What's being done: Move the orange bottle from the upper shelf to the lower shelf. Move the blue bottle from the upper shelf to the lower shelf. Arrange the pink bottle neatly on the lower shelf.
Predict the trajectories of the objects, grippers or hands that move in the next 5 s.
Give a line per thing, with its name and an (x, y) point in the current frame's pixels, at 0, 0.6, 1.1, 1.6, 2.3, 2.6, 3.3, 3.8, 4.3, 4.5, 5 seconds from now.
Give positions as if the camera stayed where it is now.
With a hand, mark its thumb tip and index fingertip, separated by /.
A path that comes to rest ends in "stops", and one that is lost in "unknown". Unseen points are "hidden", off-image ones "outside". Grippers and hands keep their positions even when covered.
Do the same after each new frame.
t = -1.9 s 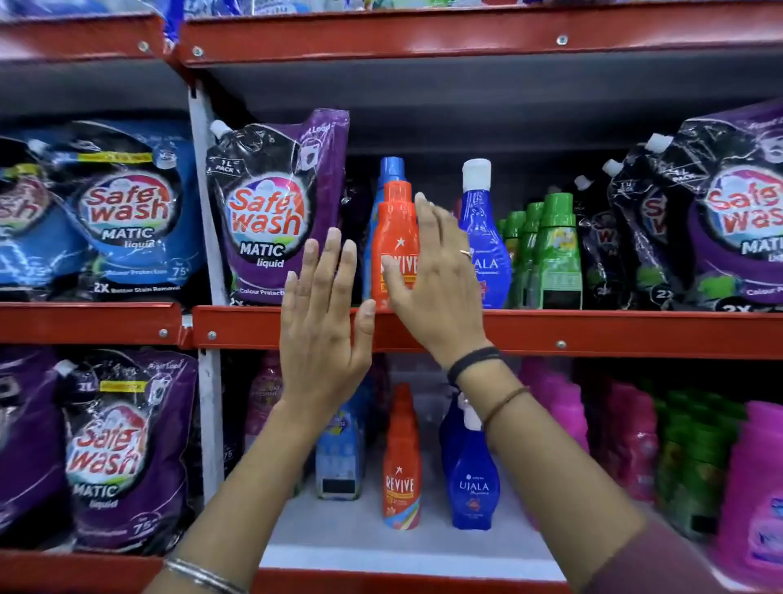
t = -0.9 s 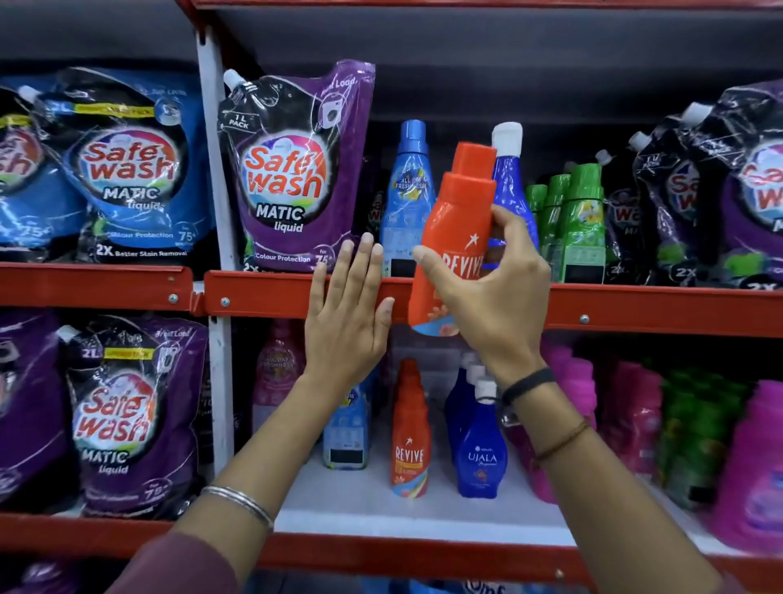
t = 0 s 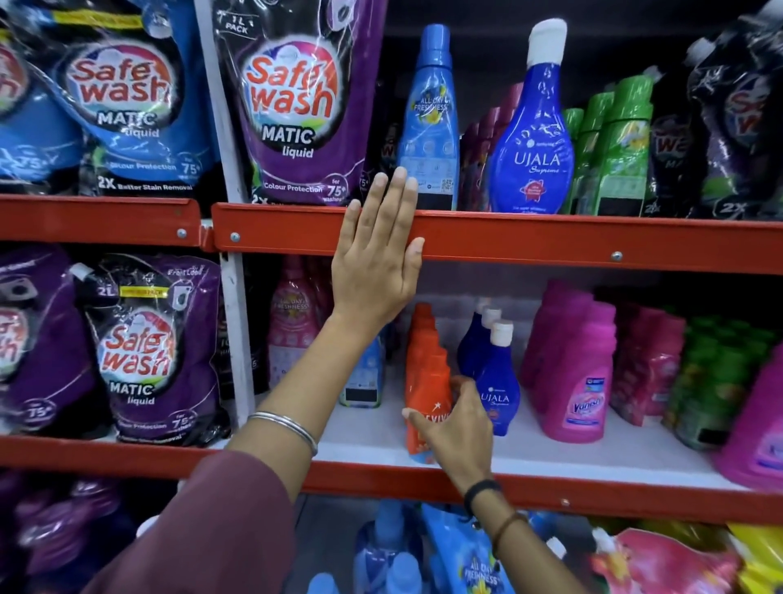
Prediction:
dark blue Ujala bottle: (535, 126) (535, 126) (535, 126) (553, 119) (610, 271) (539, 364) (500, 385) (502, 393) stops
left hand: (415, 230)/(402, 180) (416, 229)/(403, 177) (486, 230)/(464, 179) (486, 232)/(464, 179) (501, 236)/(491, 180) stops
right hand: (404, 410)/(446, 382) (464, 354)/(510, 332) (488, 143)/(582, 96) (505, 144)/(587, 113) (563, 286)/(640, 250) (511, 384)/(563, 356) (477, 410)/(529, 392) (476, 420)/(525, 397) (474, 418)/(529, 402) (484, 402)/(539, 391) (542, 320)/(524, 304)

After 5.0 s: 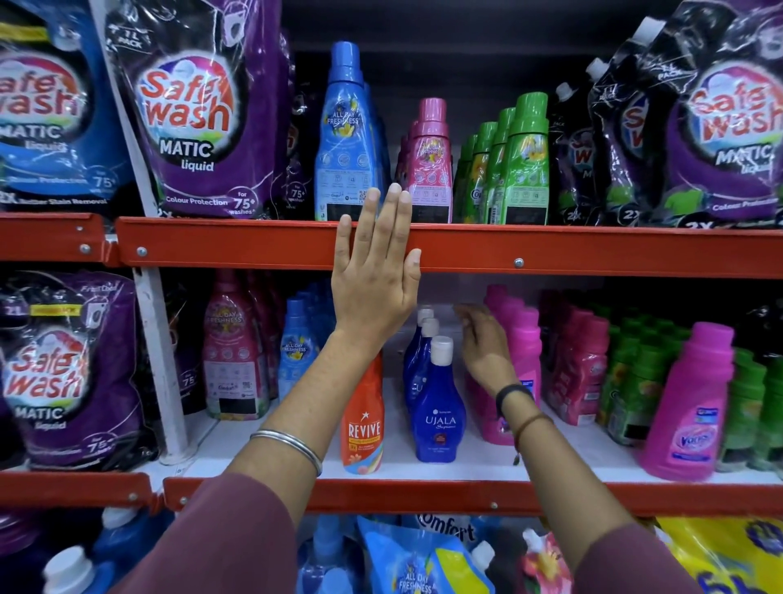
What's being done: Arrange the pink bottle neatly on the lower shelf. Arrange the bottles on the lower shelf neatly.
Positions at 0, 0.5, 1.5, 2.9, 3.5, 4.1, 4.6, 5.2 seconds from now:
pink Vanish bottle: (692, 403) (692, 403) (692, 403) (693, 403) (544, 390) (528, 399) stops
left hand: (409, 243)/(395, 194) (410, 244)/(398, 195) (410, 244)/(398, 192) (448, 241)/(430, 190) (447, 244)/(430, 193) (448, 248)/(433, 197) (508, 405)/(508, 376) (500, 407)/(519, 397)
right hand: (471, 325)/(455, 310) (457, 335)/(432, 315) (470, 330)/(436, 318) (658, 402)/(727, 393) (515, 388)/(573, 380) (503, 392)/(559, 388) (603, 421)/(575, 408) (598, 420)/(560, 413)

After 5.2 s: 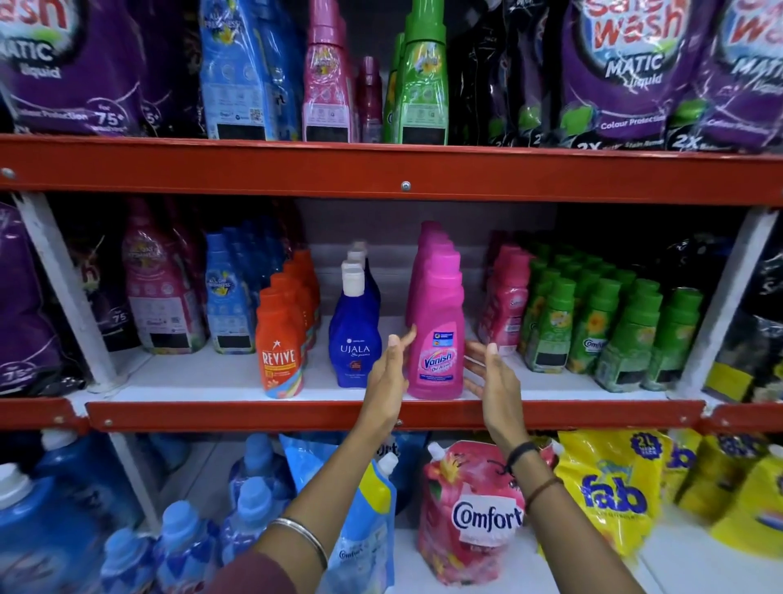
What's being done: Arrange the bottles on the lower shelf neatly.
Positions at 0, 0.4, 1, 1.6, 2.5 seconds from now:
dark blue Ujala bottle: (355, 329) (355, 329) (354, 332) (348, 338) (333, 336)
left hand: (398, 333)/(421, 325) (371, 346)/(387, 322) (320, 332)/(337, 320) (307, 334)/(331, 320) (217, 338)/(256, 321)
right hand: (490, 344)/(463, 340) (480, 348)/(465, 347) (383, 331)/(361, 326) (392, 337)/(372, 337) (289, 340)/(267, 346)

